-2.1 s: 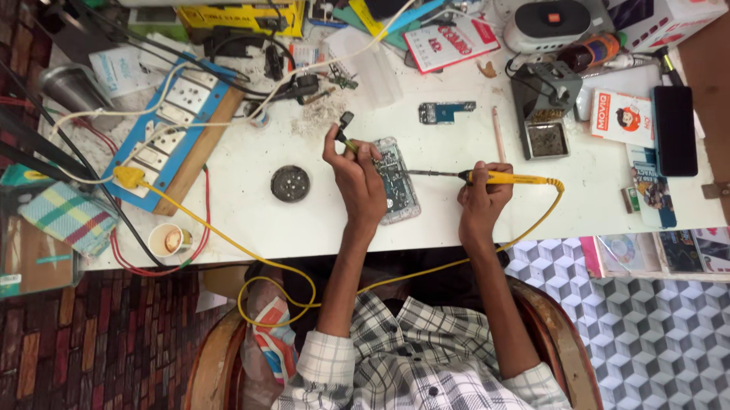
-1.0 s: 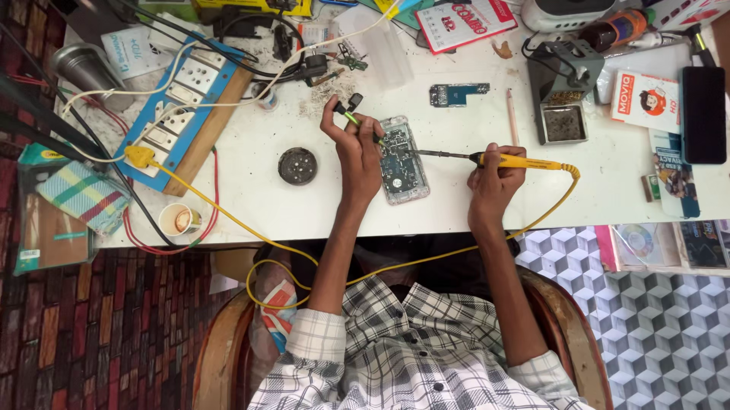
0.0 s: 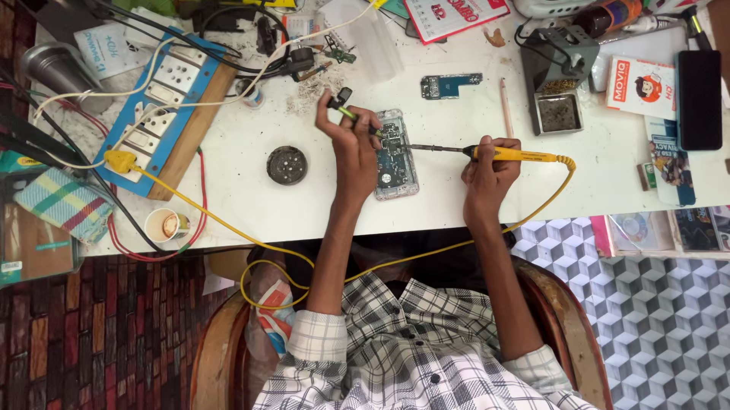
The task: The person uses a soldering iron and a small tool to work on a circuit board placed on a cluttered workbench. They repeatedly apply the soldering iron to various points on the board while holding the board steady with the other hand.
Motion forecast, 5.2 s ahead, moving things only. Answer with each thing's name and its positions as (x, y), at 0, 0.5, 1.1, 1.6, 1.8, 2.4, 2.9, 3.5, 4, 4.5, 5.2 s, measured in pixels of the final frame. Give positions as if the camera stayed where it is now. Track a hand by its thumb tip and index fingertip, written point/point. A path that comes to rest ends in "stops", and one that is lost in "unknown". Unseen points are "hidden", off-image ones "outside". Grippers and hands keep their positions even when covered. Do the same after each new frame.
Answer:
green and black tweezers: (358, 120) (357, 119) (361, 128) (362, 132) (359, 132) (359, 132) (356, 131) (357, 132) (352, 131) stops
left hand: (362, 115)/(333, 88) (368, 123)/(343, 97) (373, 133)/(341, 105) (374, 138)/(346, 114) (372, 137)/(343, 112) (374, 137)/(342, 111) (374, 137)/(340, 110) (375, 135)/(338, 109) (371, 136)/(336, 109) stops

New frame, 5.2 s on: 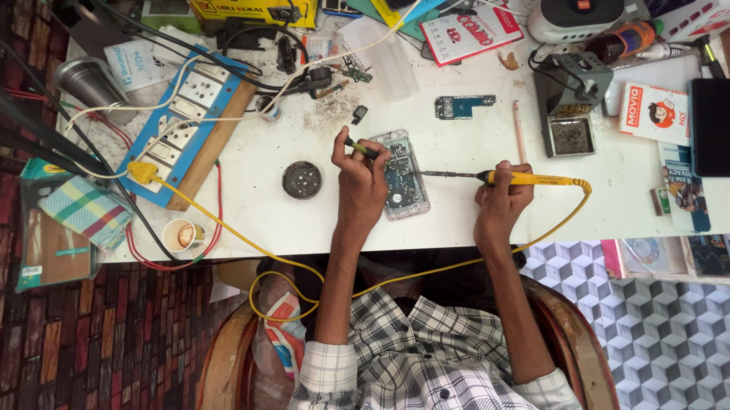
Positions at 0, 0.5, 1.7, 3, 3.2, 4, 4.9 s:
yellow soldering iron: (509, 178) (509, 178) (513, 174) (524, 173) (523, 170) (561, 170) (592, 167)
green and black tweezers: (365, 149) (364, 150) (358, 146) (376, 145) (383, 148) stops
left hand: (383, 154)/(348, 128) (383, 153)/(347, 128) (379, 152)/(338, 124) (393, 149)/(360, 122) (397, 153)/(369, 125) stops
right hand: (504, 162)/(502, 179) (506, 162)/(504, 180) (513, 160)/(506, 176) (527, 163)/(512, 157) (513, 163)/(510, 153) (563, 163)/(555, 158) (589, 162)/(591, 154)

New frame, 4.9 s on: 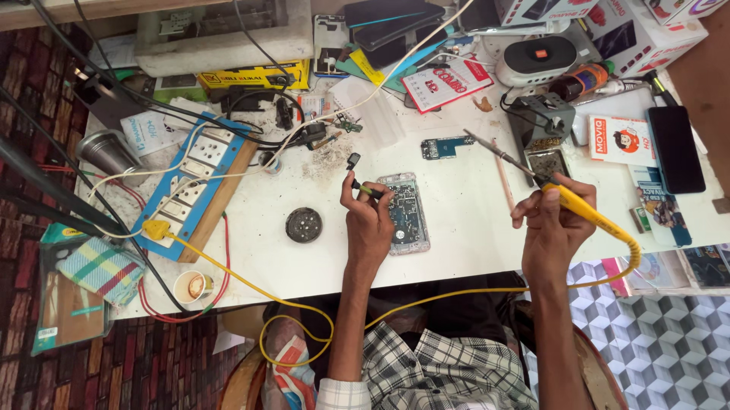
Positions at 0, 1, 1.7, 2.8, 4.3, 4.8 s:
yellow soldering iron: (559, 195) (523, 210) (516, 210) (501, 211) (492, 205) (493, 206)
right hand: (555, 191)/(556, 183) (522, 196)/(514, 212) (515, 196)/(512, 208) (499, 195)/(498, 211) (486, 193)/(485, 203) (486, 194)/(484, 204)

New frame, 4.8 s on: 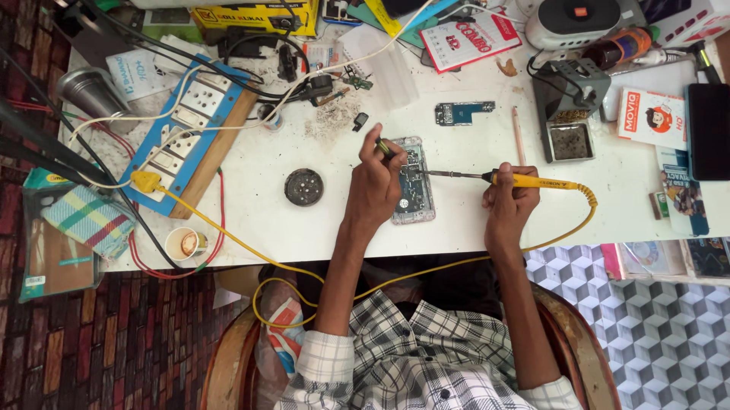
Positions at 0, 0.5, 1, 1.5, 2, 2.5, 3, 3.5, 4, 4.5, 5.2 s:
left hand: (401, 154)/(376, 123) (397, 158)/(381, 134) (405, 157)/(383, 131) (404, 158)/(383, 131) (404, 161)/(382, 136) (402, 158)/(384, 133) (402, 157)/(377, 130) (401, 157)/(382, 133) (402, 156)/(384, 133) (400, 155)/(384, 137) (398, 155)/(372, 127)

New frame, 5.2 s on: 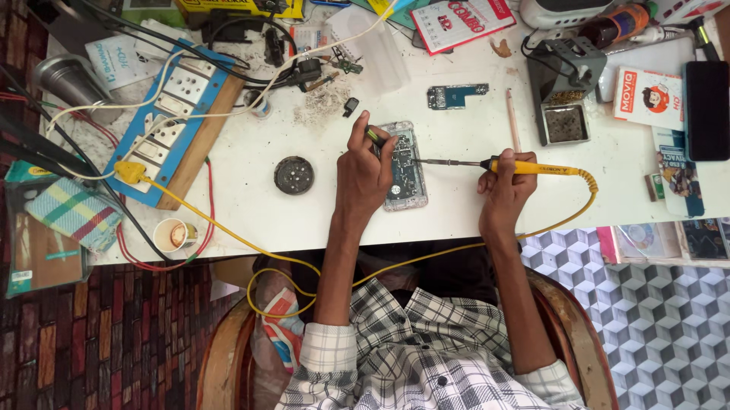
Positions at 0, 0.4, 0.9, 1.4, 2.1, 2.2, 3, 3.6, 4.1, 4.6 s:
yellow soldering iron: (512, 166) (509, 165) (508, 166) (509, 167) (521, 173) (525, 174) (507, 165) (511, 167) (507, 167) (501, 168)
left hand: (392, 141)/(365, 113) (392, 142)/(368, 115) (395, 142)/(365, 112) (394, 143)/(367, 115) (394, 140)/(369, 113) (395, 142)/(370, 114) (395, 140)/(371, 116) (396, 142)/(370, 114) (397, 139)/(364, 107) (397, 140)/(384, 131)
right hand: (511, 150)/(506, 166) (506, 150)/(502, 166) (505, 151)/(500, 167) (507, 151)/(502, 166) (520, 154)/(516, 172) (527, 157)/(517, 171) (502, 151)/(496, 165) (507, 151)/(503, 166) (503, 150)/(500, 164) (493, 154)/(492, 164)

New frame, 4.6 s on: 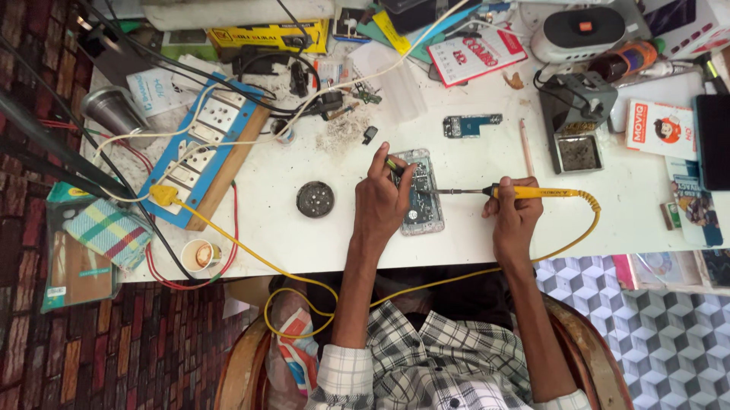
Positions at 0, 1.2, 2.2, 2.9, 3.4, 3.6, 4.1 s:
left hand: (414, 165)/(401, 156) (409, 169)/(385, 144) (407, 167)/(388, 144) (405, 166)/(385, 145) stops

